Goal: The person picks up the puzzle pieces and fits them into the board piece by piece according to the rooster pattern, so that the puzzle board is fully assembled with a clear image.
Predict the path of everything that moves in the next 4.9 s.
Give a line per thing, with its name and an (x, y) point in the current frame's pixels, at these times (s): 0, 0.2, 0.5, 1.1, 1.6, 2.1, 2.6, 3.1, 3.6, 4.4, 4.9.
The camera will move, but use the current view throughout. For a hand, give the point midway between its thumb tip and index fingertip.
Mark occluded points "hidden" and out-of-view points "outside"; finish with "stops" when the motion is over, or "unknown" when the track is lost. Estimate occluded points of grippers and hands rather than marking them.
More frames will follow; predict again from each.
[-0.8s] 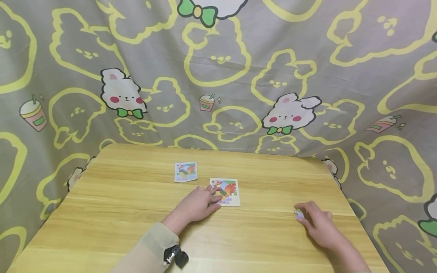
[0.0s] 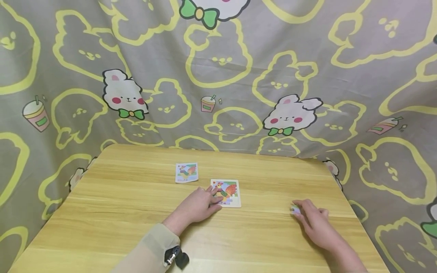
small blue and green puzzle piece: (295, 210) (290, 208) (282, 206) (261, 204) (248, 202) (238, 201) (233, 200) stops
left hand: (221, 205) (222, 204) (222, 205) (222, 204) (222, 204) (222, 204) (222, 204) (230, 204) stops
right hand: (295, 209) (290, 207) (282, 205) (261, 203) (246, 202) (237, 201) stops

